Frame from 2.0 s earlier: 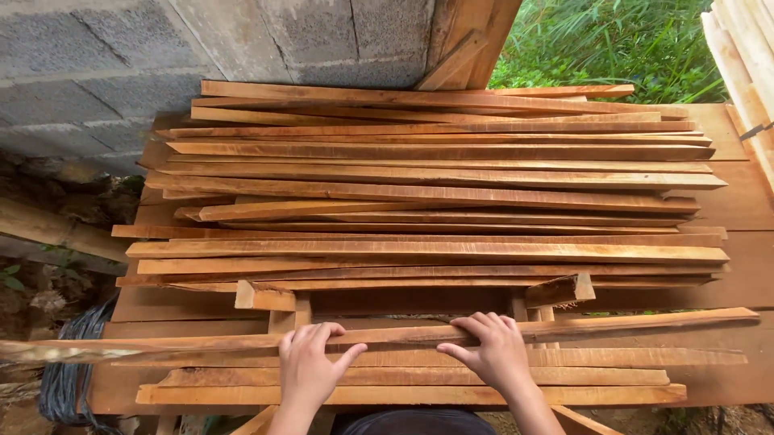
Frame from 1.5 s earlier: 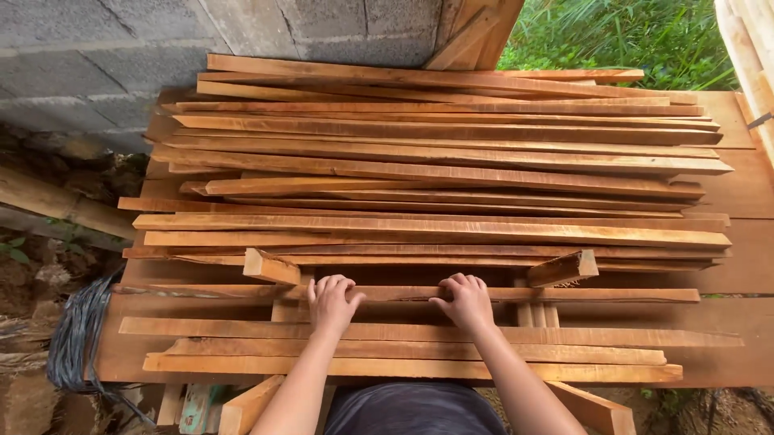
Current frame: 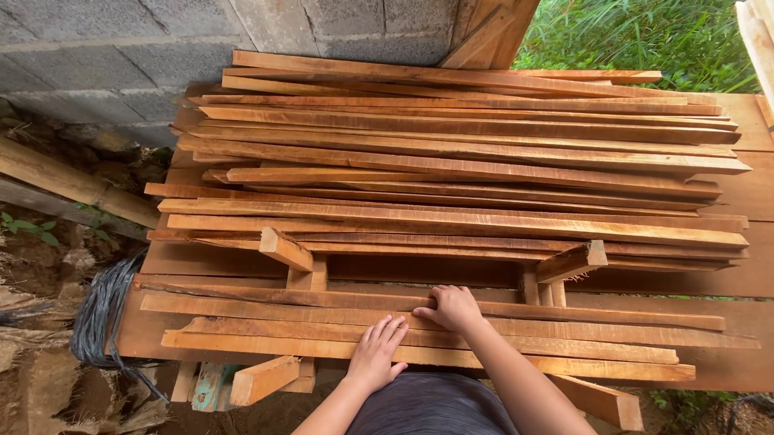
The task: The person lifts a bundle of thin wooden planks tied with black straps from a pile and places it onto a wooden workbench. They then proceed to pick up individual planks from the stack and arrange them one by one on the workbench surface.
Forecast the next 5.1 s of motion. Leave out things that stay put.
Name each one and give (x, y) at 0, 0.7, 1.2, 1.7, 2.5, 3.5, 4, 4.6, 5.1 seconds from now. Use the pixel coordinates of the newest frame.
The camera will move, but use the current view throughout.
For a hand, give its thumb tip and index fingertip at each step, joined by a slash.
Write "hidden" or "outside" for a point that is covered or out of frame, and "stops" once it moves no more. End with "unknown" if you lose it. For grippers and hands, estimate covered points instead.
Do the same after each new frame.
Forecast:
short wooden plank with jagged end: (426, 338) (426, 338) (426, 338) (426, 338) (426, 338) (424, 340) (422, 334) (431, 341) (426, 280)
left hand: (406, 367)/(404, 323) (404, 365)/(404, 323) (406, 365)/(404, 321) (405, 365)/(404, 321) (405, 364)/(403, 324) (399, 365)/(402, 325) (397, 362)/(401, 329) (396, 351)/(396, 331) (398, 292)/(398, 275)
right hand: (414, 312)/(434, 299) (418, 300)/(429, 290) (415, 317)/(434, 294) (414, 322)/(434, 292) (431, 344)/(439, 312) (429, 350)/(443, 329) (431, 356)/(437, 330) (436, 354)/(436, 337) (424, 292)/(429, 274)

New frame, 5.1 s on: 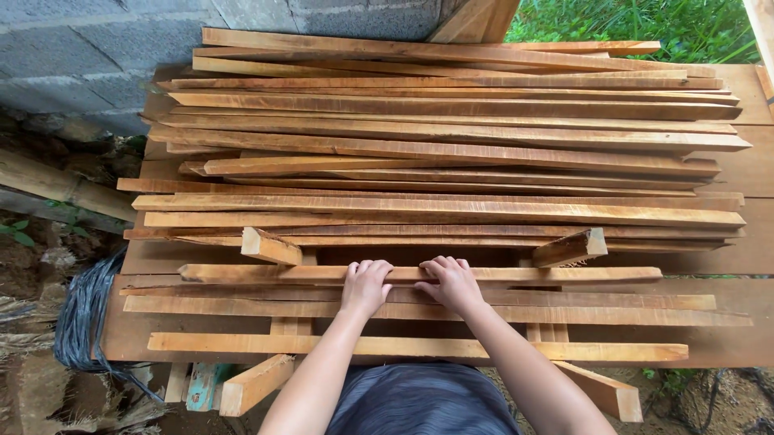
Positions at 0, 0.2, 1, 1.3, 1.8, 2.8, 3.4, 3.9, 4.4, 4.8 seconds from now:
long tan plank with tapered tip: (433, 312) (433, 312) (433, 312) (433, 312) (433, 312) (436, 313) (437, 332) stops
left hand: (390, 285)/(390, 268) (385, 277)/(383, 268) (393, 327)/(379, 305) (383, 348)/(374, 333) (391, 356)/(377, 334) (377, 326)/(373, 300) (375, 338)/(369, 325) (391, 343)/(374, 311) stops
right hand: (418, 286)/(422, 267) (421, 277)/(426, 264) (427, 321)/(436, 304) (432, 345)/(439, 333) (432, 359)/(439, 340) (439, 323)/(449, 302) (434, 340)/(442, 320) (423, 334)/(437, 317) stops

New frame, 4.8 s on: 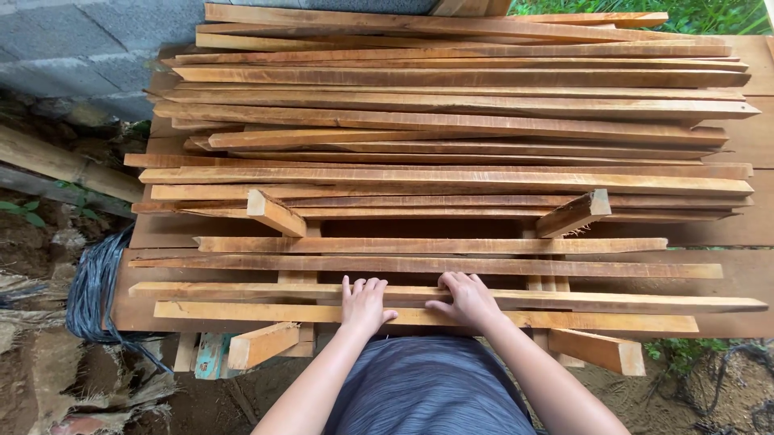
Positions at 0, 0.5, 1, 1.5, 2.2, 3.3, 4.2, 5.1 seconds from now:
wooden plank with dark bark edge: (423, 265) (423, 265) (423, 265) (423, 265) (423, 265) (421, 282) (425, 282) (427, 281)
left hand: (396, 316)/(382, 279) (396, 316)/(385, 288) (395, 314)/(385, 280) (393, 314)/(382, 283) (392, 316)/(382, 287) (392, 317)/(372, 265) stops
right hand: (428, 304)/(443, 286) (419, 307)/(441, 296) (420, 308)/(444, 292) (421, 304)/(434, 285) (430, 285)/(444, 257) (413, 288)/(429, 277) (414, 285)/(424, 277) (413, 286)/(445, 286)

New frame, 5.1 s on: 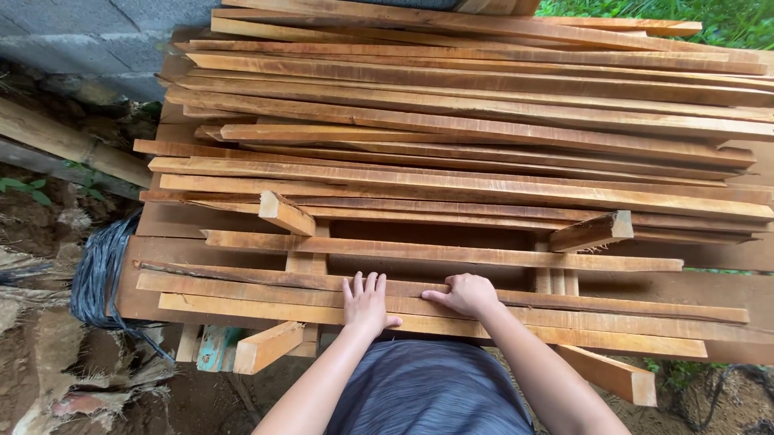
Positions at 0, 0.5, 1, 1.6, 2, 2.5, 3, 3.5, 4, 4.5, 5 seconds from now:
short wooden plank with jagged end: (441, 254) (441, 254) (444, 262) (443, 275) (439, 267) (439, 274) (440, 275) (445, 274) (449, 276) (441, 275) (441, 274)
left hand: (400, 324)/(380, 272) (401, 323)/(381, 270) (395, 338)/(384, 292) (391, 333)/(383, 294) (392, 333)/(383, 295) (391, 332)/(383, 293) (392, 332)/(382, 293) (393, 332)/(380, 293) (394, 332)/(382, 293) (389, 338)/(393, 260) (388, 334)/(392, 258)
right hand: (422, 296)/(453, 296) (430, 286)/(439, 274) (421, 274)/(433, 253) (423, 282)/(438, 265) (425, 274)/(433, 257) (423, 277)/(429, 264) (422, 281)/(436, 266) (418, 277)/(430, 263) (407, 281)/(436, 273) stops

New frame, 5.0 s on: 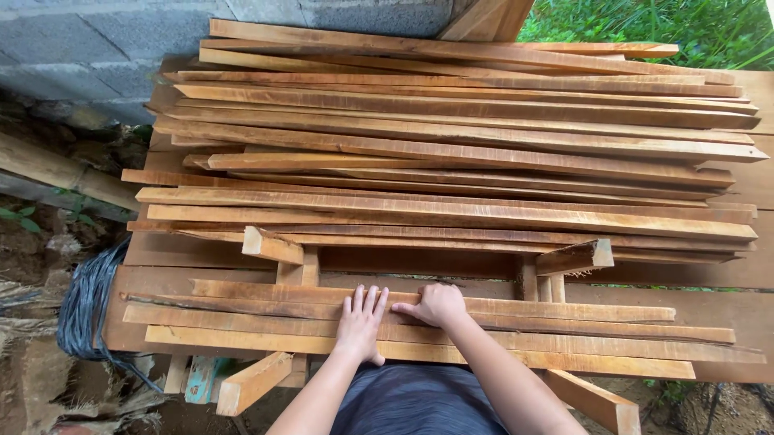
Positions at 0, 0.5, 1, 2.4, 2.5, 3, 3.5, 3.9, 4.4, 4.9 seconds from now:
long thick pale wooden plank: (443, 209) (443, 209) (433, 207) (428, 336) (422, 359) (411, 370) (426, 362) (430, 363) (428, 357) (424, 359)
left hand: (379, 365)/(383, 288) (393, 286)/(383, 271) (385, 221)/(375, 196) (366, 350)/(357, 320) (362, 370)/(353, 338) (355, 378)/(347, 350) (384, 373)/(368, 335) (402, 383)/(393, 324) (402, 370)/(400, 342) (407, 370)/(408, 345)
right hand: (392, 308)/(425, 304) (416, 274)/(427, 265) (454, 218)/(465, 198) (473, 353)/(481, 318) (465, 371)/(472, 337) (450, 386)/(455, 354) (448, 375)/(455, 348) (444, 375)/(456, 354) (440, 370)/(445, 347) (429, 352)/(441, 327)

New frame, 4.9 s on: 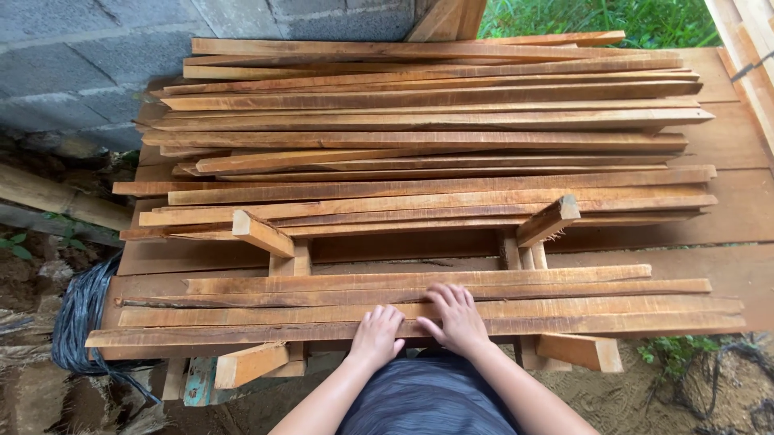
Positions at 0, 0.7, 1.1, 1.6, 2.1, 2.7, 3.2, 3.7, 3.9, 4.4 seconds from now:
long golden-orange wooden plank: (420, 202) (420, 202) (420, 202) (420, 202) (407, 200) (404, 203) (403, 199) (397, 191) (400, 259) (419, 298)
left hand: (401, 342)/(400, 318) (402, 342)/(401, 319) (407, 336)/(401, 315) (405, 282)/(399, 277) (380, 221)/(368, 188) (377, 221)/(370, 199) (368, 209)/(367, 191) (370, 207)/(345, 183) (382, 273)/(356, 247) (385, 308)/(367, 286)
right hand: (418, 319)/(429, 295) (392, 293)/(425, 281) (391, 290)/(427, 280) (405, 261)/(418, 251) (427, 217)/(447, 181) (428, 217)/(439, 191) (427, 202)/(446, 185) (426, 206)/(448, 176) (428, 275)/(453, 243) (426, 305)/(437, 286)

